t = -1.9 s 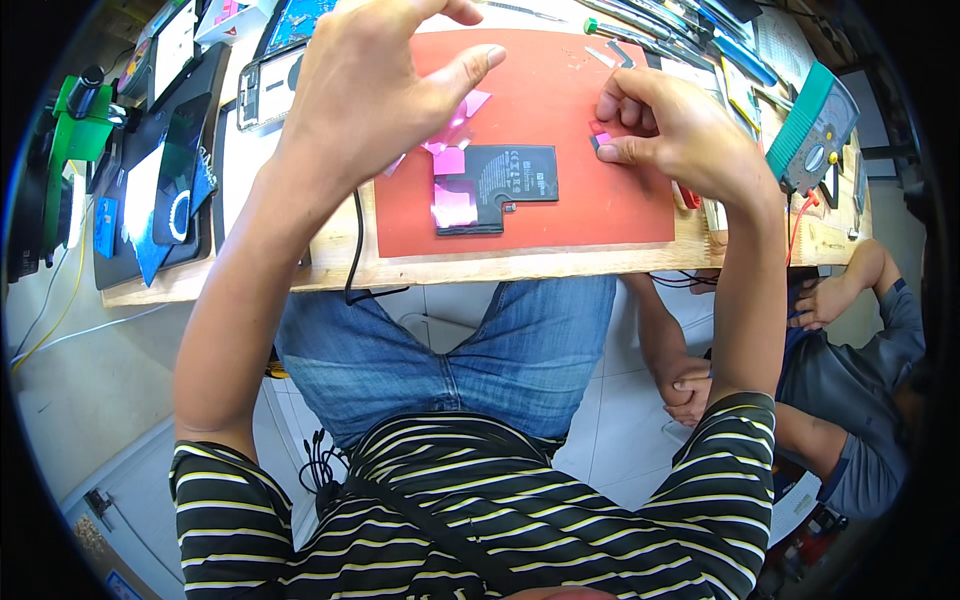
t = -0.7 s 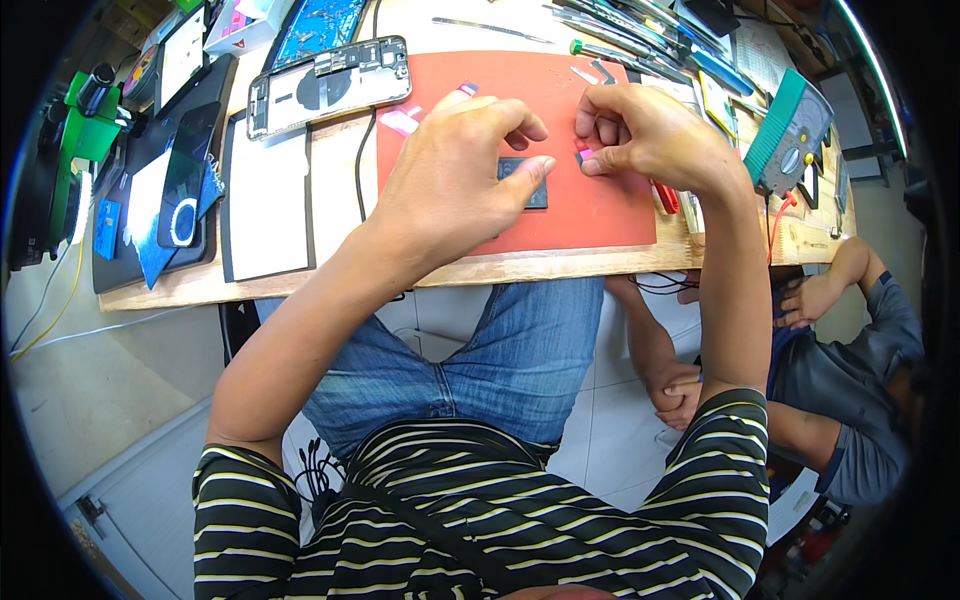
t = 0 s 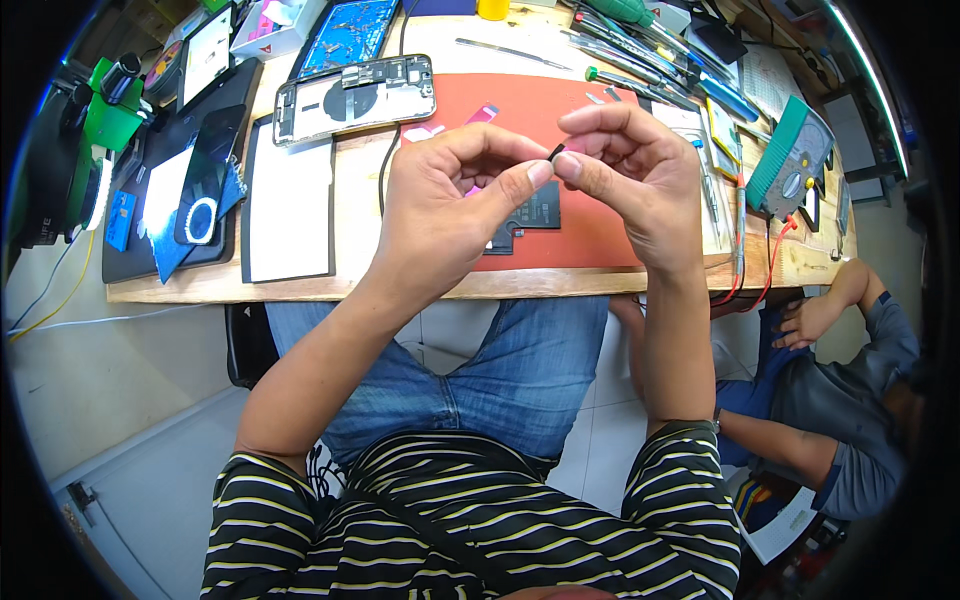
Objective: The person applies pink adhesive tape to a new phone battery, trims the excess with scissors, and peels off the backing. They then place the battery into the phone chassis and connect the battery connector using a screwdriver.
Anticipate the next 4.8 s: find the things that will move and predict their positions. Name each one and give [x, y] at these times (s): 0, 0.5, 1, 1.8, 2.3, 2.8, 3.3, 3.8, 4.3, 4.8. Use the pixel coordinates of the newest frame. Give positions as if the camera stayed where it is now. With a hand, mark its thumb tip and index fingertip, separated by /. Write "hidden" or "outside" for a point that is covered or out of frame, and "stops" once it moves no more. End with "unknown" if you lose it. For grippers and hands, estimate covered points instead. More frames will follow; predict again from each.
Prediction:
pink adhesive strip with black tab: [555, 153] [536, 192] [516, 170] [502, 173] [499, 170] [494, 188] [486, 176] [496, 152] [500, 151] [492, 154]
left hand: [543, 172]/[539, 156] [492, 173]/[520, 171] [495, 187]/[499, 158] [473, 181]/[485, 160] [479, 182]/[487, 164] [464, 183]/[485, 185] [469, 177]/[475, 175] [485, 192]/[477, 159] [477, 181]/[476, 157] [459, 183]/[468, 155]
right hand: [560, 161]/[562, 117] [545, 175]/[545, 154] [549, 160]/[550, 143] [541, 160]/[519, 173] [521, 169]/[529, 143] [543, 211]/[518, 192] [523, 209]/[517, 178] [511, 191]/[501, 158] [505, 192]/[498, 161] [502, 191]/[495, 163]

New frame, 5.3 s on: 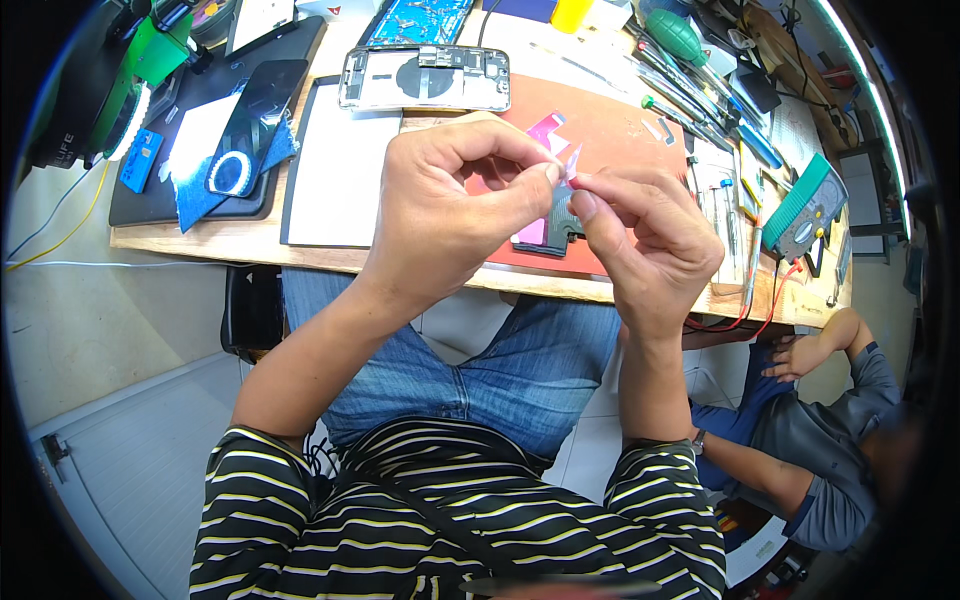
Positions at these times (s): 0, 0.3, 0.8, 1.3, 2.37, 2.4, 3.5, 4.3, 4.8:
pink adhesive strip with black tab: [571, 163] [576, 163] [606, 186] [624, 162] [581, 216] [580, 216] [566, 215] [558, 234] [637, 202]
left hand: [546, 173]/[548, 168] [521, 150]/[524, 139] outside [551, 123]/[541, 107] [568, 195]/[579, 122] [568, 193]/[578, 121] [598, 156]/[570, 104] [549, 123]/[566, 162] [553, 209]/[593, 155]
right hand: [580, 197]/[582, 172] [599, 194]/[598, 170] [623, 204]/[620, 184] [639, 190]/[648, 163] [592, 225]/[586, 220] [591, 224]/[586, 221] [595, 223]/[594, 199] [587, 235]/[595, 219] [682, 224]/[640, 206]

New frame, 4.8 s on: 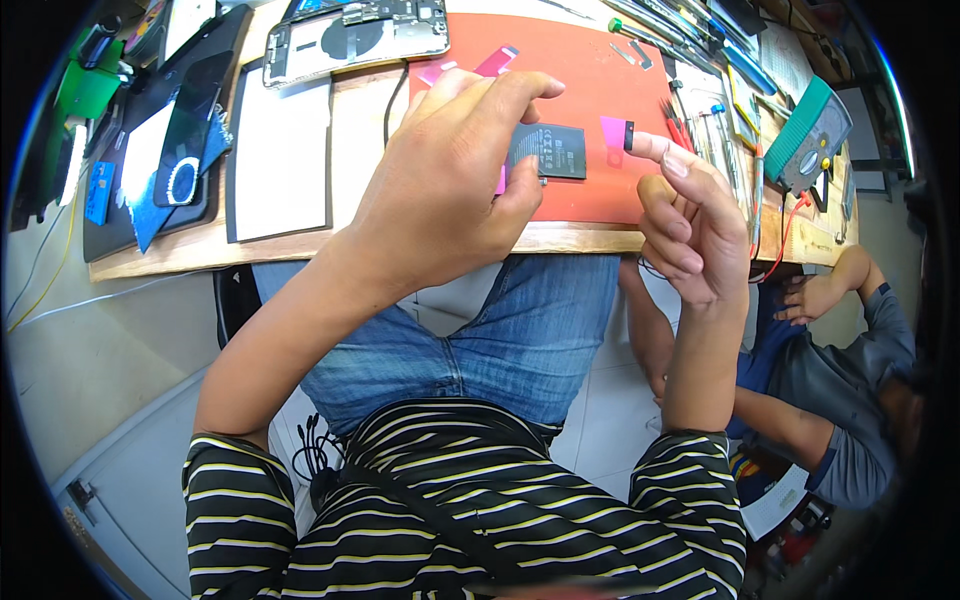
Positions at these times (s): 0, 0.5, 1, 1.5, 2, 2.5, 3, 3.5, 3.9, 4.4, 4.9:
pink adhesive strip with black tab: [615, 133] [574, 145] [573, 137] [574, 139] [570, 139] [577, 139] stops
left hand: [513, 152]/[551, 82] [514, 185]/[556, 86] [504, 162]/[541, 103] [505, 161]/[538, 114] [505, 153]/[538, 114] [510, 162]/[547, 132] [514, 166]/[555, 136] [519, 175]/[565, 144] [522, 177]/[565, 144] [528, 179]/[564, 146] [546, 189]/[566, 145]
right hand: [672, 154]/[619, 139] [644, 161]/[579, 151] [641, 155]/[582, 143] [643, 158]/[586, 146] [638, 155]/[583, 146] [641, 159]/[588, 147] [638, 161]/[589, 149] [639, 162]/[591, 150] [651, 160]/[598, 150] [647, 173]/[595, 157] [608, 214]/[594, 162]

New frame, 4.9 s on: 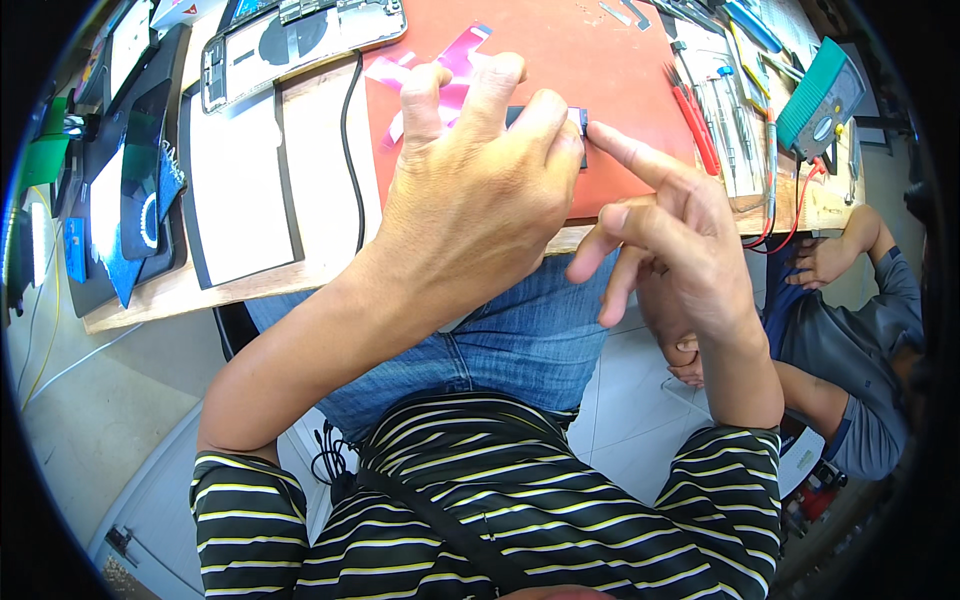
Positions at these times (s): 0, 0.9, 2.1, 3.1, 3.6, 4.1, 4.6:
black L-shaped phone battery: [519, 117] [570, 144] [468, 204] [470, 225] [455, 220] [438, 224] [441, 211]
left hand: [540, 178]/[559, 127] [544, 164]/[579, 53] [338, 138]/[427, 86] [313, 178]/[409, 147] [315, 187]/[373, 181] [358, 184]/[373, 203] [393, 217]/[390, 227]
right hand: [616, 210]/[592, 141] [607, 174]/[602, 124] [531, 189]/[506, 159] [541, 226]/[567, 207] [508, 223]/[540, 216] [474, 213]/[495, 196] [495, 215]/[509, 192]

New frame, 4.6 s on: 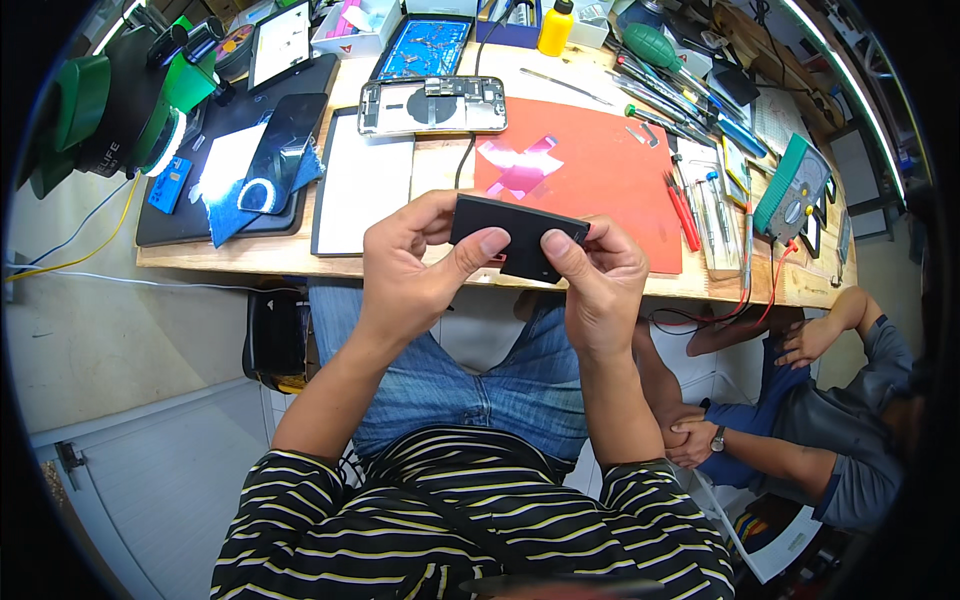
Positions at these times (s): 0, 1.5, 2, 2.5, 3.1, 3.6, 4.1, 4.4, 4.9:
black L-shaped phone battery: [519, 235] [663, 233] [638, 214] [535, 192] [497, 182] [502, 223] [507, 228] [511, 231] [495, 216]
pink adhesive strip with black tab: hidden hidden hidden hidden [429, 189] hidden hidden hidden [450, 252]
bunch of pink backing film scraps: [519, 168] outside [350, 27] [350, 27] [350, 27] [350, 27] [350, 27] [350, 27] hidden
left hand: [497, 227]/[488, 237] outside [442, 11]/[442, 18] [513, 179]/[503, 178] [466, 169]/[489, 148] [492, 197]/[499, 182] [494, 197]/[500, 183] [496, 200]/[503, 186] [476, 184]/[482, 158]
right hand: [551, 240]/[560, 230] [696, 235]/[688, 222] [670, 220]/[674, 201] [574, 178]/[577, 182] [549, 240]/[597, 133] [520, 246]/[537, 212] [538, 209]/[544, 201] [544, 211]/[549, 197] [564, 240]/[567, 200]

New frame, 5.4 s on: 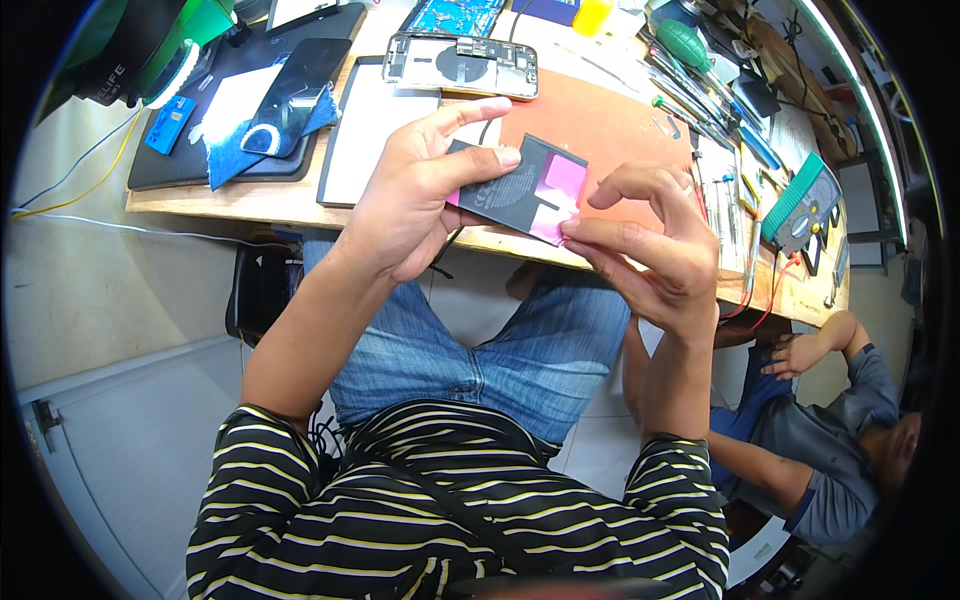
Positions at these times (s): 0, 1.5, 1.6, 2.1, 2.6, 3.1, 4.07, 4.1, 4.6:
black L-shaped phone battery: [516, 187] [527, 157] [528, 157] [527, 116] [523, 131] [508, 114] stops
pink adhesive strip with black tab: [453, 196] [481, 114] [483, 115] [465, 90] [459, 98] [439, 89] [450, 101] stops
left hand: [502, 150]/[511, 113] [525, 141]/[532, 122] [527, 143]/[535, 125] [516, 112]/[523, 90] [495, 113]/[515, 103] [483, 104]/[496, 85] [496, 119]/[496, 88] [497, 121]/[496, 88] [496, 112]/[502, 92]
right hand: [580, 252]/[577, 217] [560, 233]/[555, 218] [563, 233]/[556, 217] [595, 170]/[623, 125] [553, 207]/[538, 205] [579, 186]/[585, 178] [546, 184]/[562, 170] [545, 186]/[561, 171] [511, 217]/[522, 201]

